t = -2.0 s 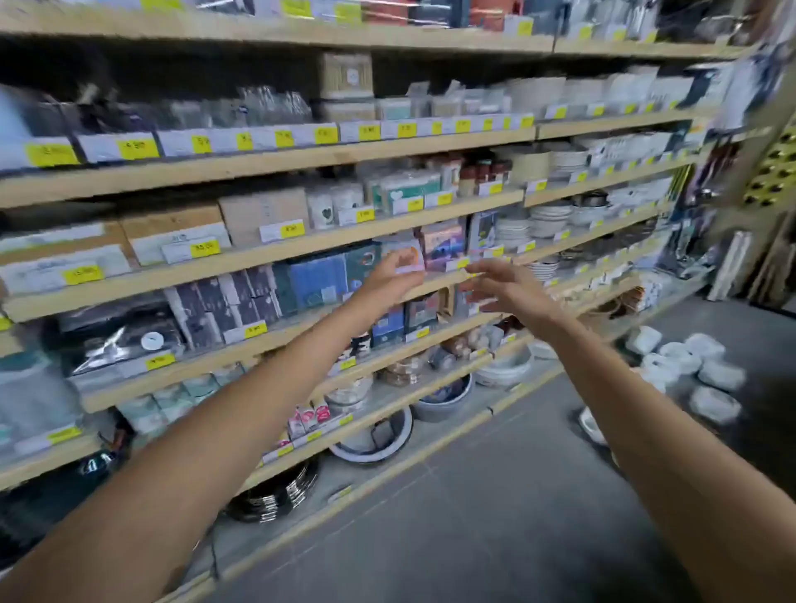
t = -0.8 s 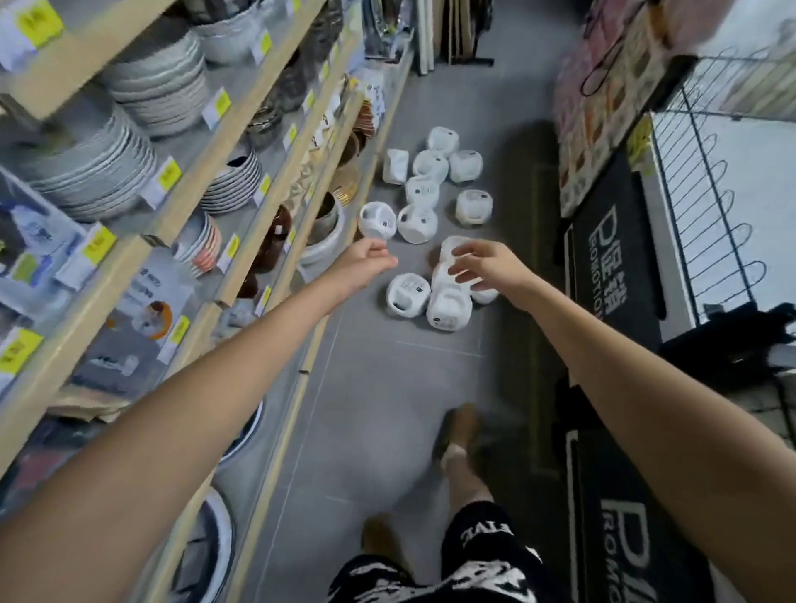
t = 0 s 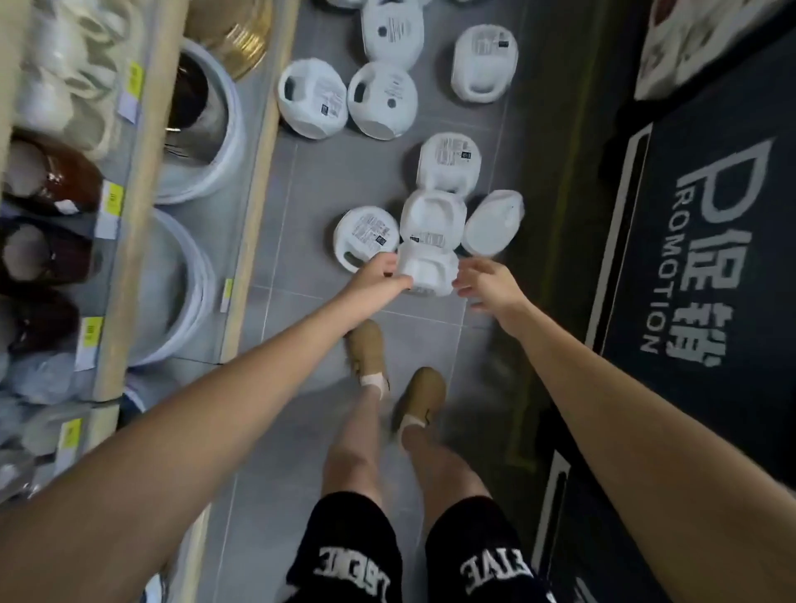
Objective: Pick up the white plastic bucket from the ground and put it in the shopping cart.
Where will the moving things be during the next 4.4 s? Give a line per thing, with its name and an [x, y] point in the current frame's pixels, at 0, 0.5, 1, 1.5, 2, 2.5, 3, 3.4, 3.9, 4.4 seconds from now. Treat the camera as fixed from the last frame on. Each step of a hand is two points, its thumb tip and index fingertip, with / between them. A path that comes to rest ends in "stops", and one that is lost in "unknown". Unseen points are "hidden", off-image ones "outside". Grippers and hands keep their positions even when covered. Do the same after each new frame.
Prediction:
white plastic bucket with handle: [427, 267] [427, 267] [426, 273] [418, 271] [378, 295] [193, 527] outside outside outside outside
left hand: [414, 276]/[406, 258] [436, 259]/[430, 241] [433, 271]/[420, 264] [409, 256]/[408, 248] [316, 285]/[325, 278] outside/[91, 565] outside unknown
right hand: [460, 274]/[455, 268] [452, 263]/[457, 266] [447, 254]/[446, 258] [452, 242]/[454, 249] [431, 227]/[399, 252] [84, 564]/[140, 486] unknown

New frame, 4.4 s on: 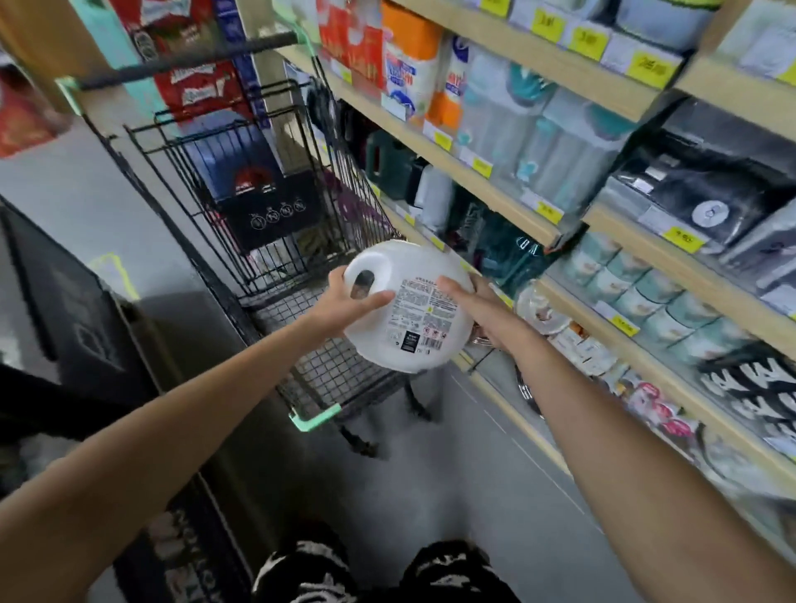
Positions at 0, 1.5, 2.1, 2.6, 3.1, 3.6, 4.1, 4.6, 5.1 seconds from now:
white plastic bucket with handle: [408, 307] [335, 248] [346, 244] [345, 234] [334, 229] [334, 229] hidden hidden hidden
left hand: [391, 295]/[357, 271] [314, 255]/[327, 228] [326, 255]/[335, 225] [325, 243]/[328, 210] [340, 216]/[347, 206] [441, 300]/[462, 288] [639, 561]/[671, 541] outside outside
right hand: [430, 273]/[445, 273] [321, 263]/[360, 245] [330, 250]/[367, 237] [333, 250]/[369, 228] [350, 226]/[366, 223] [447, 328]/[466, 323] outside outside outside

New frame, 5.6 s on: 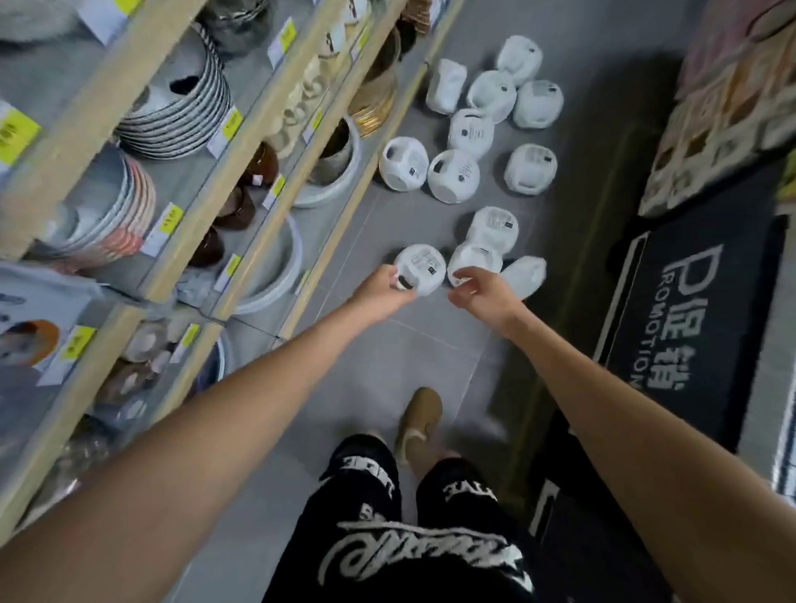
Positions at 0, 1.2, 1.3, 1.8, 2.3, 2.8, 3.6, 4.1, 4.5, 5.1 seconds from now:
white plastic bucket with handle: [419, 269] [420, 269] [421, 271] [412, 256] [387, 230] [281, 340] outside outside hidden outside
left hand: [415, 289]/[406, 279] [417, 256]/[394, 267] [415, 262]/[396, 266] [410, 248]/[384, 247] [385, 232]/[343, 215] [271, 342]/[187, 335] outside unknown
right hand: [451, 295]/[454, 277] [414, 259]/[426, 244] [418, 260]/[424, 248] [410, 245]/[419, 236] [398, 221]/[398, 191] [285, 318]/[274, 257] outside unknown

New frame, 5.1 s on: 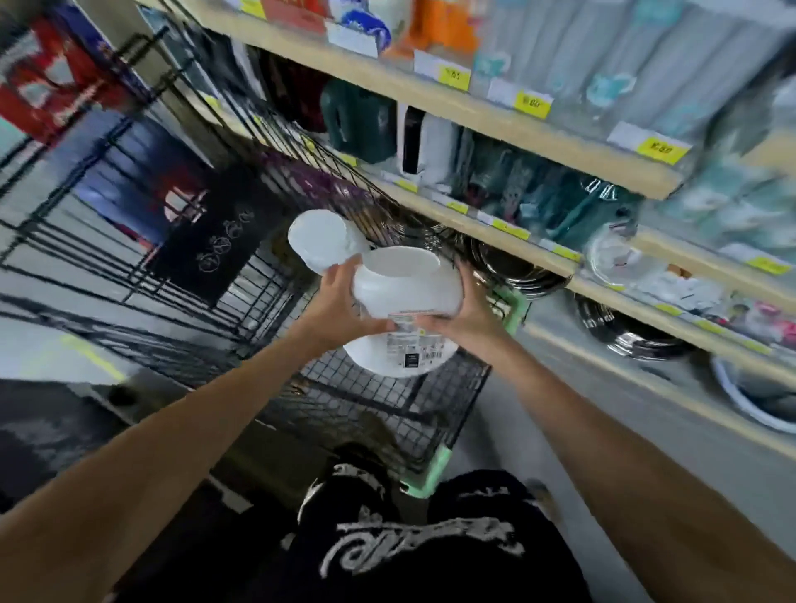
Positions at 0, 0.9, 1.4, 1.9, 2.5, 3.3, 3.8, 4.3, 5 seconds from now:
white plastic bucket with handle: [403, 308] [394, 270] [394, 253] [393, 255] [403, 264] hidden hidden hidden hidden
left hand: [395, 322]/[358, 253] [377, 307]/[385, 254] [388, 283]/[388, 240] [381, 274]/[379, 238] [515, 316]/[527, 282] outside outside outside outside
right hand: [411, 323]/[451, 262] [386, 311]/[432, 275] [398, 295]/[441, 258] [414, 291]/[431, 274] [539, 348]/[566, 334] outside outside outside outside

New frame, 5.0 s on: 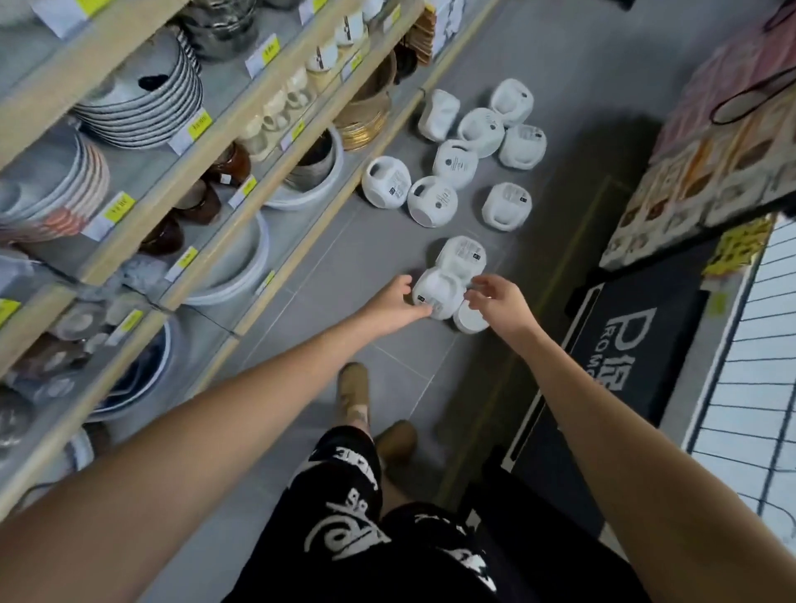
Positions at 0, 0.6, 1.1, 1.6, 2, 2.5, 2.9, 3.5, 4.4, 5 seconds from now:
white plastic bucket with handle: [438, 292] [438, 292] [438, 292] [439, 294] [439, 284] [423, 221] [401, 165] [227, 296] outside outside
left hand: [433, 305]/[412, 276] [437, 224]/[421, 210] [426, 262]/[409, 256] [436, 287]/[416, 287] [432, 277]/[410, 278] [403, 219]/[377, 215] [378, 154]/[344, 155] [162, 316]/[124, 336] outside unknown
right hand: [469, 293]/[470, 281] [457, 225]/[458, 219] [437, 258]/[441, 252] [441, 277]/[443, 270] [443, 268]/[444, 264] [446, 204]/[436, 190] [438, 141]/[427, 122] [213, 246]/[188, 231] outside unknown

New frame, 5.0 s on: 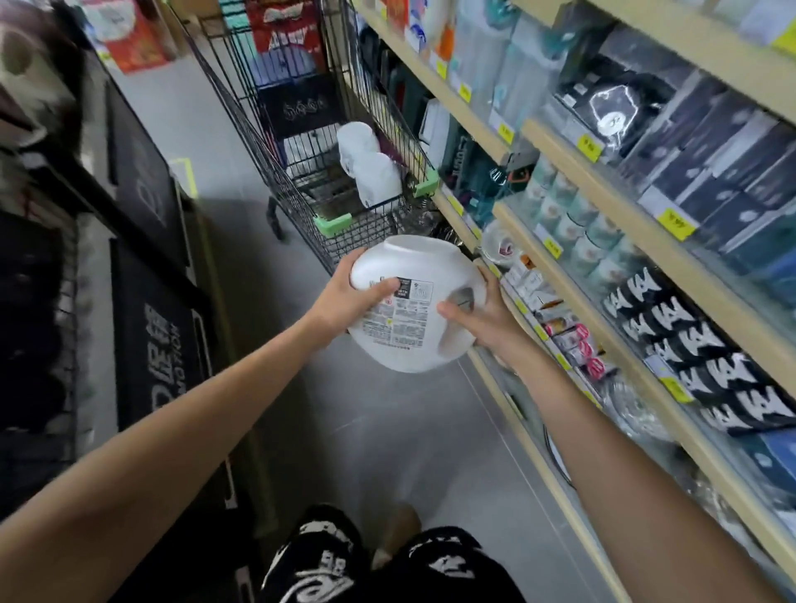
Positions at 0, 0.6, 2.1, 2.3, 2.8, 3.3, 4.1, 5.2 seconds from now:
white plastic bucket with handle: [414, 305] [359, 180] [369, 172] [373, 184] [382, 182] [388, 179] [381, 141] hidden
left hand: [401, 280]/[371, 252] [349, 155]/[344, 148] [361, 187]/[355, 183] [366, 207]/[357, 194] [376, 181]/[371, 192] [381, 189]/[377, 196] [389, 156]/[403, 151] outside
right hand: [434, 303]/[471, 260] [379, 188]/[414, 173] [377, 160]/[388, 176] [382, 176]/[392, 182] [390, 188]/[406, 198] [408, 194]/[414, 191] [400, 168]/[420, 170] outside

